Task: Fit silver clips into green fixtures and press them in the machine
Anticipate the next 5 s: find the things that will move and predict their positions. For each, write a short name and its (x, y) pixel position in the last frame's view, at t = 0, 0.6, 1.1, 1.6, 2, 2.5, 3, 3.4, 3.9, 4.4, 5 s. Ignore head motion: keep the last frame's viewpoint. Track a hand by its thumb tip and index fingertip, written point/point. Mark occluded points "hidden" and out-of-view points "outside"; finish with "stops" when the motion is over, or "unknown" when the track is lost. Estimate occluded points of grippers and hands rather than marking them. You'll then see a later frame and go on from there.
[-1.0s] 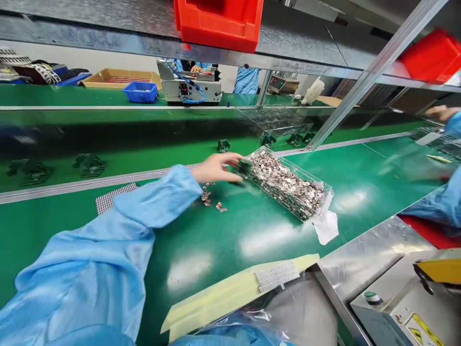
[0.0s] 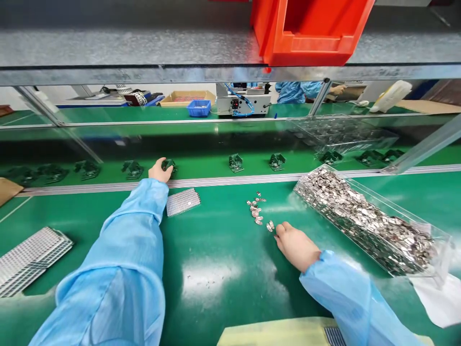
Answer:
green plastic fixture: (168, 165) (235, 246) (273, 281) outside outside outside outside outside outside outside outside
small silver clip: (271, 227) (312, 297) (328, 340) outside hidden hidden hidden hidden hidden hidden hidden
left hand: (176, 167)/(166, 159) (237, 265)/(231, 216) (275, 300)/(264, 259) outside/(324, 324) outside/(330, 333) outside/(322, 329) outside outside outside/(361, 314) outside/(367, 319) outside/(361, 314)
right hand: (280, 236)/(278, 239) (312, 293)/(306, 294) (338, 345)/(329, 344) outside outside outside outside outside outside outside outside

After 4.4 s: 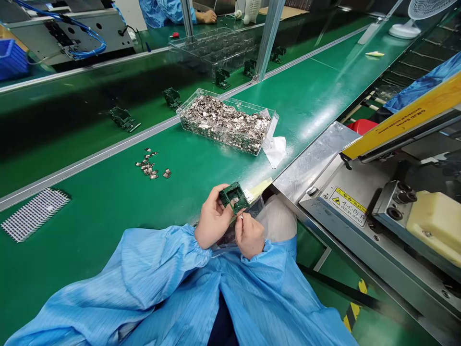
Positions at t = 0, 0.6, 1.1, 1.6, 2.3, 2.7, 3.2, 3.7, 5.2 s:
green plastic fixture: outside outside outside outside outside outside outside outside (318, 217)
green plastic fixture: (234, 198) (233, 198) (228, 196) (235, 206) (237, 214) (239, 213) (243, 216) outside hidden
left hand: (239, 200)/(231, 188) (238, 200)/(229, 188) (232, 199)/(224, 188) (233, 208)/(230, 194) (235, 214)/(235, 201) (235, 216)/(238, 201) (241, 219)/(244, 206) outside (318, 227)/(332, 212)
right hand: (239, 217)/(235, 222) (241, 223)/(237, 225) (252, 225)/(243, 210) (254, 219)/(248, 217) (248, 216)/(244, 217) (242, 216)/(239, 215) (250, 224)/(259, 205) outside unknown

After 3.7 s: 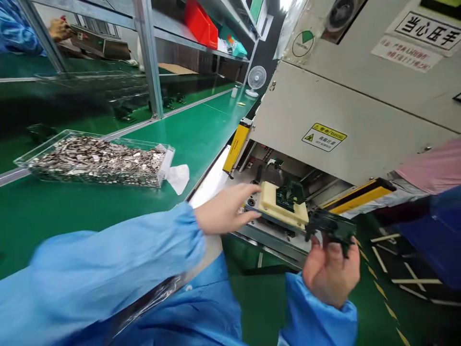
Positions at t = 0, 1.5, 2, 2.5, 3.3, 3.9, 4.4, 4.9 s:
green plastic fixture: (290, 196) (220, 222) (85, 192) outside stops
left hand: (258, 217)/(264, 192) (206, 233)/(220, 214) outside/(32, 177) unknown

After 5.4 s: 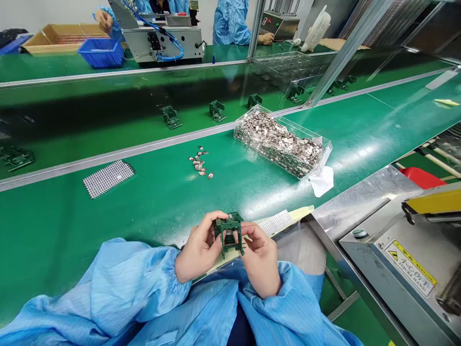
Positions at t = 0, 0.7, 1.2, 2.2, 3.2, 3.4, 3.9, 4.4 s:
green plastic fixture: (229, 234) (241, 245) (276, 225) (300, 223) (292, 217) (294, 221) (300, 229) (348, 276)
left hand: (226, 234)/(227, 219) (237, 244)/(240, 228) (273, 226)/(268, 210) (287, 222)/(287, 206) (290, 218)/(280, 203) (291, 223)/(283, 207) (287, 231)/(288, 214) (325, 266)/(327, 244)
right hand: (233, 233)/(235, 236) (242, 244)/(249, 251) (283, 248)/(282, 246) (284, 237)/(275, 249) (300, 244)/(300, 237) (304, 237)/(303, 237) (296, 228)/(294, 233) (342, 305)/(361, 253)

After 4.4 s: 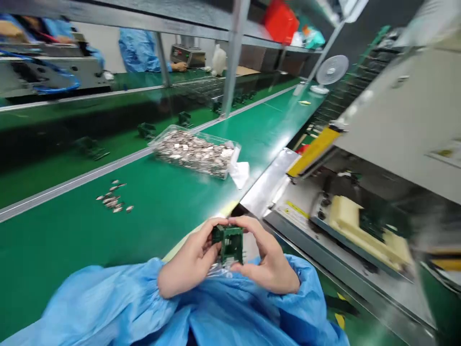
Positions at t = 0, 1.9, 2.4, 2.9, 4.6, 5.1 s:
green plastic fixture: (373, 225) (269, 230) (35, 148) (47, 149) stops
left hand: (225, 244)/(230, 225) (263, 239)/(276, 218) (62, 155)/(34, 147) (47, 161)/(37, 154) unknown

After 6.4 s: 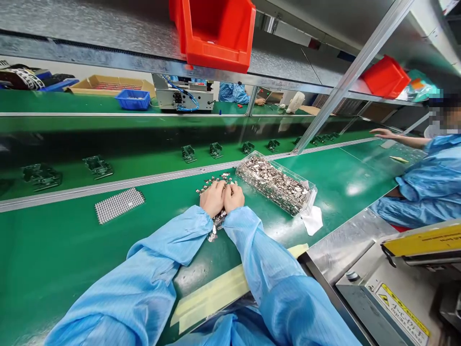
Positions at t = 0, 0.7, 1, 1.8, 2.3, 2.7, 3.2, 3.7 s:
handful of silver clips: (220, 206) (217, 204) (217, 209) (216, 200) (215, 196) (222, 200) stops
left hand: (226, 189)/(226, 185) (208, 174)/(207, 166) (214, 179)/(214, 173) (220, 251)/(226, 212) (231, 217)/(231, 193) (246, 253)/(248, 232) (272, 294)/(273, 263) (264, 269)/(272, 254)
right hand: (228, 187)/(225, 187) (225, 179)/(225, 175) (216, 167)/(224, 164) (228, 238)/(224, 207) (229, 212)/(228, 192) (313, 255)/(308, 257) (295, 262)/(287, 268) (293, 275)/(283, 275)

